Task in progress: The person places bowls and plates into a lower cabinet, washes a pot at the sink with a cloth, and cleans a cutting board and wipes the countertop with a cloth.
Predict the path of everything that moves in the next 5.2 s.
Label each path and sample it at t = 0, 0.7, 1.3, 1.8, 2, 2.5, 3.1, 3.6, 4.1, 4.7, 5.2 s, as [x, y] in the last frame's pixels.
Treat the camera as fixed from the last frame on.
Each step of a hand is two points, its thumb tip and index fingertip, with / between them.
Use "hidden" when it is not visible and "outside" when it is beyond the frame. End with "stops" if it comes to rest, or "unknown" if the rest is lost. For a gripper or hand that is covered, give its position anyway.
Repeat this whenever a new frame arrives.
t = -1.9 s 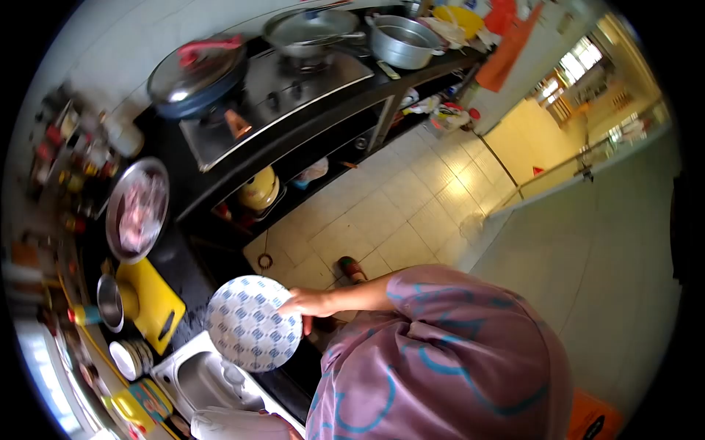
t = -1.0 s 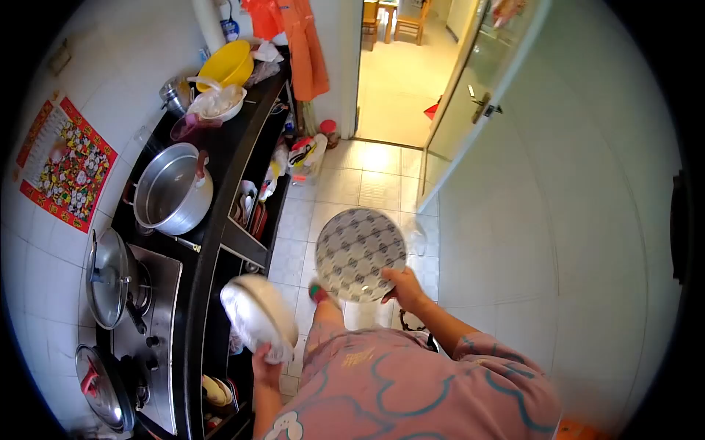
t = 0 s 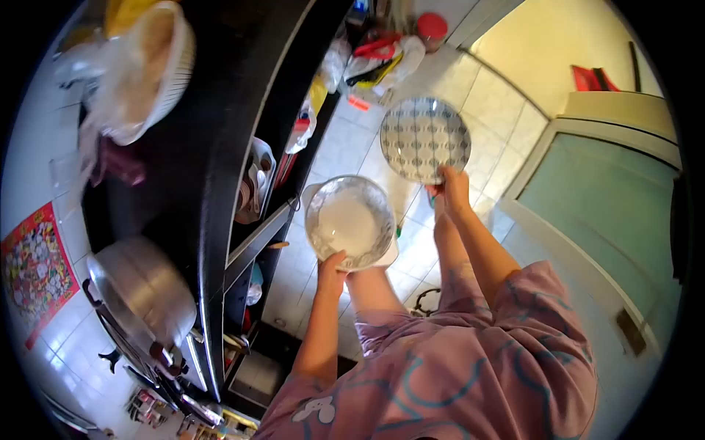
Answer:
blue patterned plate: [425, 140] [408, 112] [363, 130] [346, 97] [342, 85] [358, 81] [331, 113] [349, 80] [345, 39] [337, 73] [337, 73]
white floral serving bowl with handles: [350, 223] [380, 163] [382, 161] [380, 164] [376, 161] [371, 159] [370, 159] [370, 158] [370, 156] [369, 160] [366, 164]
left hand: [347, 253]/[337, 236] [374, 181]/[361, 167] [377, 180]/[365, 169] [373, 182]/[358, 168] [372, 181]/[358, 168] [367, 179]/[352, 168] stops
right hand: [443, 165]/[435, 166] [427, 121]/[426, 123] [391, 131]/[387, 128] [365, 102]/[364, 100] [366, 93]/[364, 92] [380, 88]/[378, 88] [357, 113]/[356, 110] [372, 87]/[370, 87] [362, 45]/[356, 46] [322, 93]/[330, 98] [236, 129]/[221, 114]

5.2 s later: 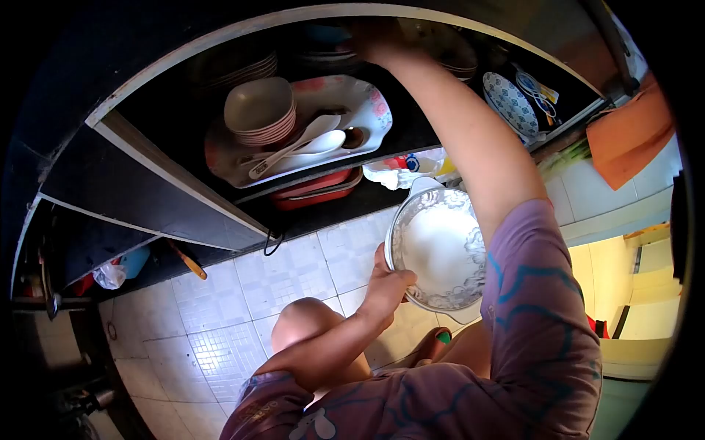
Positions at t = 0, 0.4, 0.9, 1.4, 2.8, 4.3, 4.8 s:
blue patterned plate: [510, 104] [510, 104] [510, 104] [510, 104] [327, 43] stops
white floral serving bowl with handles: [439, 250] [442, 253] [445, 249] [443, 240] [436, 238] [437, 234] [433, 232]
blue bowl with white inside: [327, 33] [321, 32] [242, 75] [244, 90] stops
stack of plates with floral top plate: [446, 49] [446, 49] [446, 49] [446, 49] [446, 49] [431, 50] [434, 49]
left hand: [414, 276]/[398, 243] [412, 280]/[397, 244] [418, 273]/[402, 241] [414, 268]/[398, 239] [409, 267]/[393, 236] [406, 264]/[390, 233] [402, 261]/[386, 231]
right hand: [345, 37]/[355, 9] [356, 13]/outside [291, 91]/[280, 88] [414, 68]/[411, 63] [363, 32]/[372, 28] [455, 44]/[457, 49] [459, 55]/[463, 60]

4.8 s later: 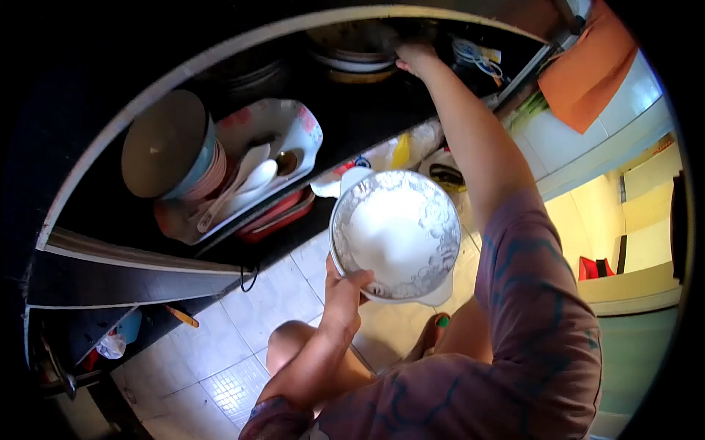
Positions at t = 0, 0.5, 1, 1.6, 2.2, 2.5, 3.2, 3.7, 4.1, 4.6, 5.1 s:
white floral serving bowl with handles: [395, 236] [398, 238] [398, 238] [403, 243] [409, 234] [430, 168] [387, 41] [352, 42] [353, 43] [358, 47] [352, 59]
stack of plates with floral top plate: [352, 45] [343, 44] [341, 42] [353, 45] [493, 103] [551, 185] [550, 241] [545, 240] [542, 238] [536, 234] [520, 193]
left hand: [369, 276]/[348, 248] [371, 275]/[349, 245] [370, 278]/[350, 245] [374, 282]/[352, 248] [385, 272]/[364, 242] [407, 209]/[394, 197] [373, 21]/[361, 31] [348, 50]/[332, 36] [347, 51]/[317, 41] [331, 51]/[321, 56] [419, 161]/[412, 143]
right hand: [385, 41]/[392, 46] [370, 33]/[374, 42] [372, 36]/[371, 42] [383, 40]/[375, 42] [524, 138]/[516, 134] [573, 213]/[565, 209] [566, 261]/[559, 256] [563, 261]/[556, 257] [560, 255]/[552, 252] [555, 252]/[548, 248] [543, 214]/[536, 208]

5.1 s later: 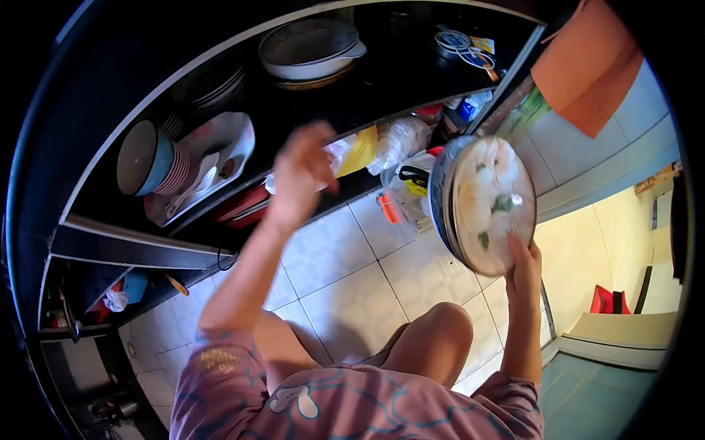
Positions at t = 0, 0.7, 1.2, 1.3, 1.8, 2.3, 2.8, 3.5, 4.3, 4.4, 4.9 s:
blue bowl with white inside: [144, 158] [144, 158] [144, 158] [144, 158] [144, 158] [141, 155] [225, 104] [274, 114] [283, 104] stops
stack of plates with floral top plate: [485, 205] [313, 38] [298, 44] [304, 44] [306, 44] [302, 39] [302, 39] [302, 39] [302, 39] [302, 39] hidden
left hand: [325, 165]/[325, 145] [325, 289]/[337, 277] [314, 286]/[327, 270] [315, 286]/[328, 270] [316, 285]/[327, 271] [315, 284]/[327, 272] [317, 286]/[327, 272] [323, 287]/[334, 271] [421, 300]/[406, 302] [441, 296]/[425, 299] [393, 393]/[395, 377]
right hand: [512, 234]/[507, 226] [342, 21]/[339, 28] [303, 15]/[324, 12] [302, 17]/[329, 16] [330, 22]/[339, 43] [151, 180]/[149, 150] [232, 137]/[246, 120] [280, 149]/[291, 126] [386, 246]/[376, 233] [395, 246]/[383, 233] [326, 329]/[312, 314]

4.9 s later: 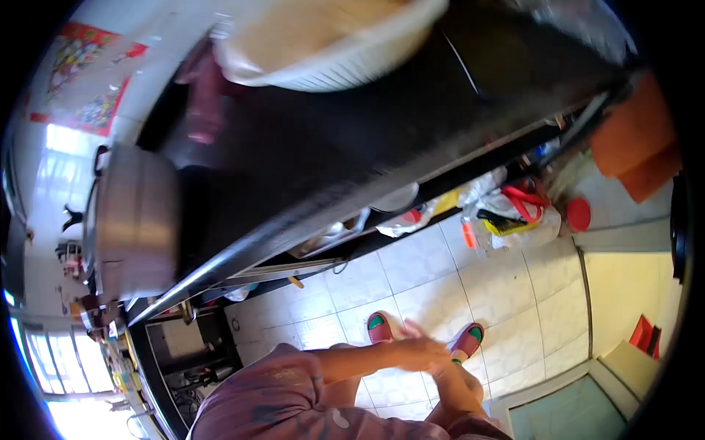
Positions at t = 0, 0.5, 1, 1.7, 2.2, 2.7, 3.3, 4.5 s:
stack of small bowls: hidden hidden [115, 367] [115, 367] [115, 367] [118, 370] [134, 407] outside
left hand: [436, 370]/[441, 362] outside [126, 430]/[120, 422] [122, 422]/[125, 420] [108, 399]/[117, 399] [101, 380]/[108, 379] [118, 413]/[122, 409] unknown
right hand: [410, 331]/[404, 320] outside/[265, 421] [154, 433]/[152, 425] [111, 395]/[116, 400] [104, 385]/[111, 384] [99, 375]/[104, 368] [116, 414]/[111, 403] outside

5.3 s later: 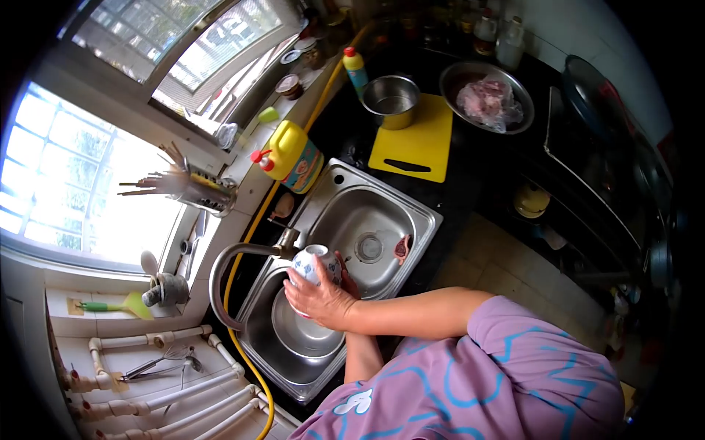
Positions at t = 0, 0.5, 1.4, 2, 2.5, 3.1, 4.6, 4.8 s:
stack of small bowls: [315, 272] [436, 254] [620, 319] [630, 331] [609, 315] [607, 313] [611, 301] [613, 301]
right hand: [318, 303]/[294, 284] [484, 265]/[492, 225] [635, 336]/[639, 330] [648, 340]/[648, 337] [626, 323]/[628, 319] [618, 318]/[624, 313] [629, 296]/[628, 296] [622, 303]/[620, 302]

